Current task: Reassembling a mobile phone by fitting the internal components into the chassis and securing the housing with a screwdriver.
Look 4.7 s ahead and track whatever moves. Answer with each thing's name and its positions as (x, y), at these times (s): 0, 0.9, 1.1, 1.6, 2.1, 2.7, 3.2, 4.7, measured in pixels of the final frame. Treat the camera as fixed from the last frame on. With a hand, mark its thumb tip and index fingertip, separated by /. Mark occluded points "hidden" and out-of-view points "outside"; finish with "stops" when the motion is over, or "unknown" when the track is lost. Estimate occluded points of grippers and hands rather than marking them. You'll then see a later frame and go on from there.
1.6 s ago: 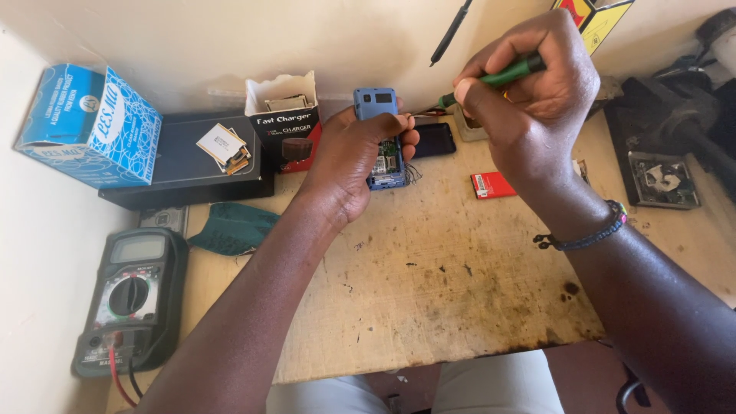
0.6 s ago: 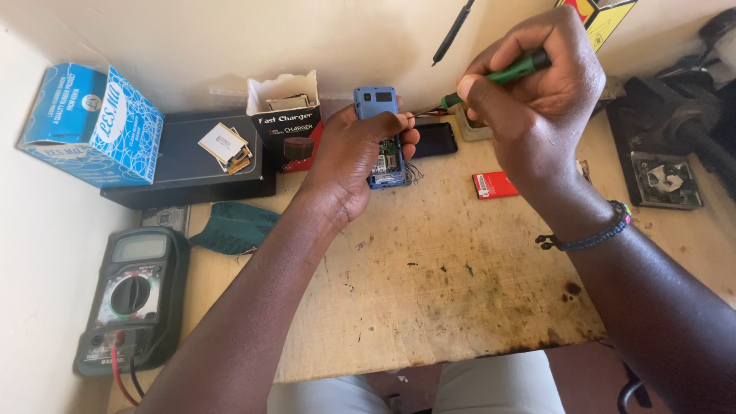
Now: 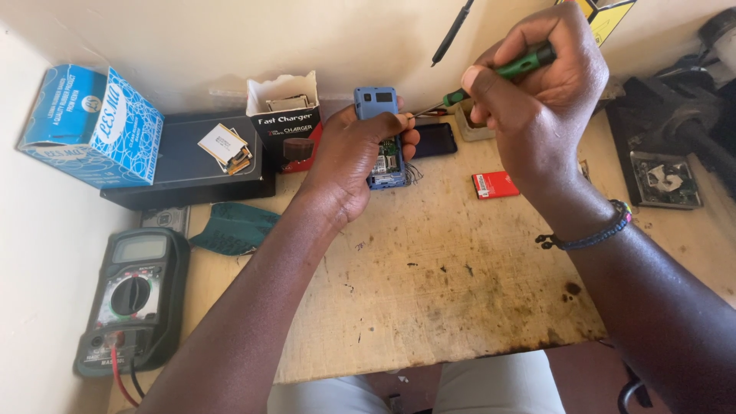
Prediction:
green screwdriver: (483, 83) (483, 83) (483, 83) (480, 83) (469, 96) (440, 110) (434, 115) (430, 110)
left hand: (407, 117)/(405, 110) (407, 118)/(404, 110) (408, 118)/(404, 109) (404, 116)/(405, 109) (390, 108)/(394, 105) (389, 108)/(396, 110) (384, 98)/(396, 113) (375, 103)/(387, 110)
right hand: (469, 68)/(511, 63) (470, 65)/(512, 59) (469, 62)/(511, 60) (465, 70)/(502, 58) (460, 88)/(485, 70) (434, 102)/(448, 90) (445, 113)/(429, 93) (427, 113)/(434, 90)

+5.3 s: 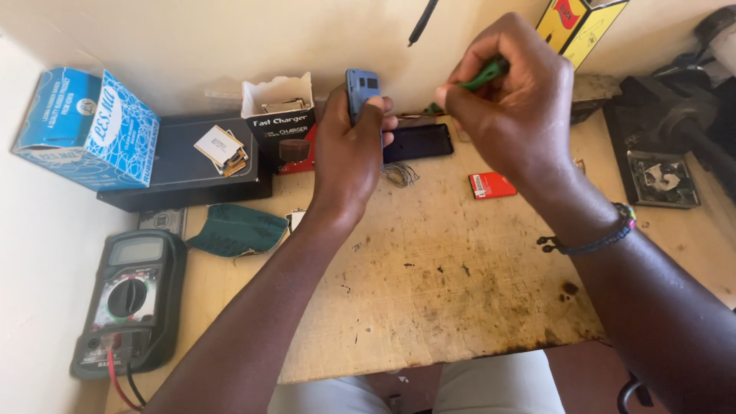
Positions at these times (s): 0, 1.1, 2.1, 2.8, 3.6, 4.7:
blue mobile phone: (367, 116) (370, 123) (381, 136) (385, 137) (385, 137) (379, 135)
green screwdriver: (453, 97) (459, 98) (464, 95) (433, 126) (433, 130) (417, 151)
left hand: (373, 102)/(381, 92) (389, 119)/(392, 122) (376, 90)/(393, 106) (355, 84)/(394, 108) (352, 85)/(391, 106) (360, 93)/(391, 107)
right hand: (447, 84)/(467, 79) (448, 87)/(473, 78) (446, 87)/(484, 70) (412, 125)/(447, 107) (410, 127)/(447, 114) (393, 150)/(410, 146)

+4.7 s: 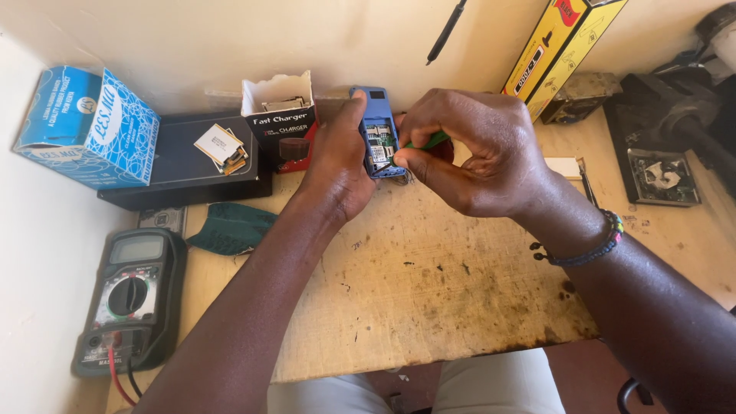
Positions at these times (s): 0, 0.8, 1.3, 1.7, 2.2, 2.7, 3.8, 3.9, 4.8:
green screwdriver: (416, 149) (417, 157) (416, 149) (413, 144) (413, 143) (413, 139) (454, 105) (466, 101) (483, 83)
left hand: (359, 92)/(390, 106) (361, 94)/(381, 103) (360, 94)/(396, 116) (362, 94)/(388, 109) (361, 92)/(389, 112) (359, 93)/(382, 109) (367, 95)/(380, 103) (366, 94)/(380, 106) (404, 127)/(407, 128)
right hand: (392, 148)/(409, 145) (409, 152)/(407, 164) (390, 149)/(404, 139) (402, 154)/(398, 117) (396, 145)/(405, 126) (405, 148)/(405, 128) (449, 91)/(462, 90) (461, 91)/(480, 80) (476, 93)/(516, 57)

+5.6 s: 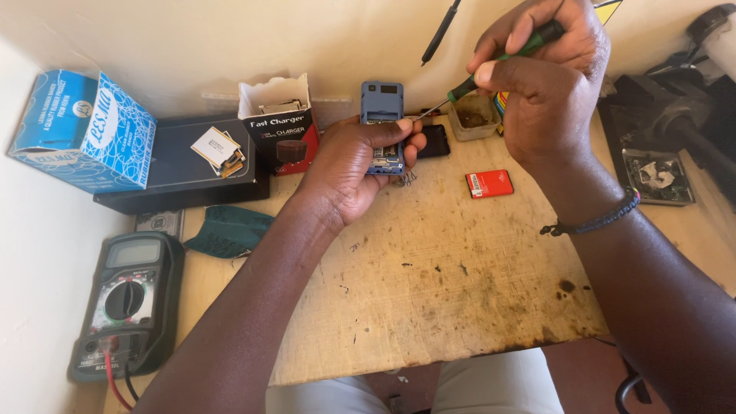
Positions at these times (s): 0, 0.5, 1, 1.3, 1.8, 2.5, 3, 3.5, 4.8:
blue mobile phone: (383, 129) (380, 128) (379, 128) (380, 128) (372, 127) (372, 131) (372, 133) (372, 131) (368, 126)
green screwdriver: (489, 72) (490, 73) (487, 74) (483, 78) (453, 116) (440, 126) (432, 129) (435, 131) (427, 127)
left hand: (412, 124)/(417, 124) (408, 122)/(412, 120) (408, 121)/(413, 120) (408, 123)/(413, 121) (383, 108)/(382, 112) (383, 112)/(381, 116) (386, 113)/(384, 120) (383, 111)/(384, 117) (381, 111)/(384, 112)
right hand: (484, 79)/(524, 47) (485, 78)/(521, 48) (482, 80)/(518, 51) (474, 84)/(509, 55) (443, 121)/(473, 101) (429, 124)/(452, 114) (412, 139)/(414, 107) (406, 128)/(432, 113) (402, 141)/(418, 103)

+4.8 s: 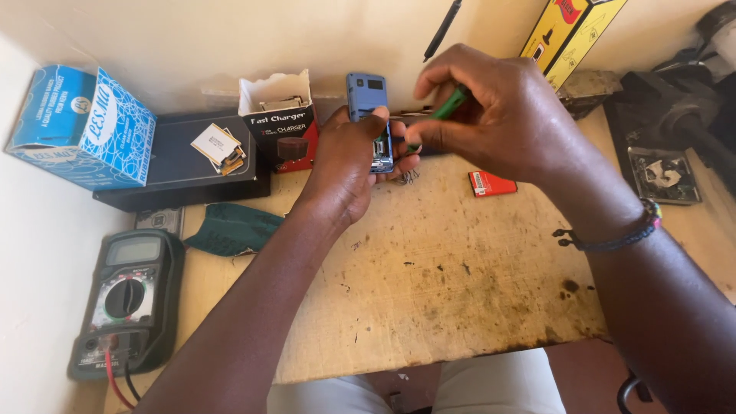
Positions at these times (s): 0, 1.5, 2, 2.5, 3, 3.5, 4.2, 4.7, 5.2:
blue mobile phone: (370, 124) (365, 109) (362, 105) (382, 128) (376, 125) (377, 123) (389, 131) (399, 139) (407, 142)
green screwdriver: (430, 125) (481, 259) stops
dark blue phone back cover: (431, 140) (431, 140) (429, 133) (431, 99) (424, 116) (443, 165) stops
red phone battery: (492, 183) (492, 183) (492, 183) (492, 183) (492, 183) (492, 183) (441, 110) (403, 129) (414, 130)
left hand: (384, 109)/(387, 110) (383, 98)/(381, 100) (344, 75)/(375, 97) (358, 91)/(401, 120) (388, 104)/(395, 98) (385, 97)/(393, 106) (368, 93)/(410, 111) (380, 99)/(421, 119) (392, 104)/(430, 122)
right hand: (405, 139)/(422, 101) (428, 148)/(436, 140) (466, 126)/(451, 136) (455, 109)/(460, 110) (445, 125)/(447, 135) (507, 158)/(483, 164) (442, 98)/(447, 80) (412, 121)/(412, 108) (432, 114)/(429, 107)

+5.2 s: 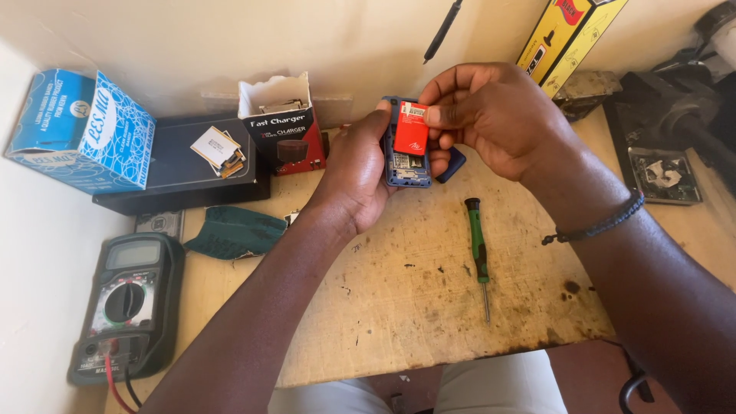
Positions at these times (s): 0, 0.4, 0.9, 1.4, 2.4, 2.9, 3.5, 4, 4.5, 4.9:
blue mobile phone: (405, 141) (397, 133) (390, 125) (390, 123) (375, 115) (394, 121) (404, 128) (408, 123) (413, 108) (409, 103)
dark blue phone back cover: (450, 163) (450, 163) (450, 163) (450, 163) (411, 105) (395, 120) (402, 128) (407, 122) (413, 108) (408, 103)
red phone battery: (412, 129) (400, 138) (393, 137) (393, 137) (378, 127) hidden hidden hidden hidden hidden
left hand: (389, 103)/(428, 122) (382, 104)/(415, 117) (366, 87)/(401, 108) (392, 101)/(399, 112) (333, 77)/(366, 89) (401, 106)/(409, 101) (416, 118)/(423, 117) (447, 143)/(437, 110) (445, 150)/(436, 135) (407, 126)/(417, 94)
right hand: (430, 113)/(427, 106) (407, 123)/(407, 114) (402, 120)/(400, 116) (396, 123)/(399, 126) (407, 140)/(439, 112) (411, 123)/(423, 112) (417, 83)/(419, 95) (427, 70)/(432, 87) (439, 62)/(446, 77) (420, 84)/(427, 79)

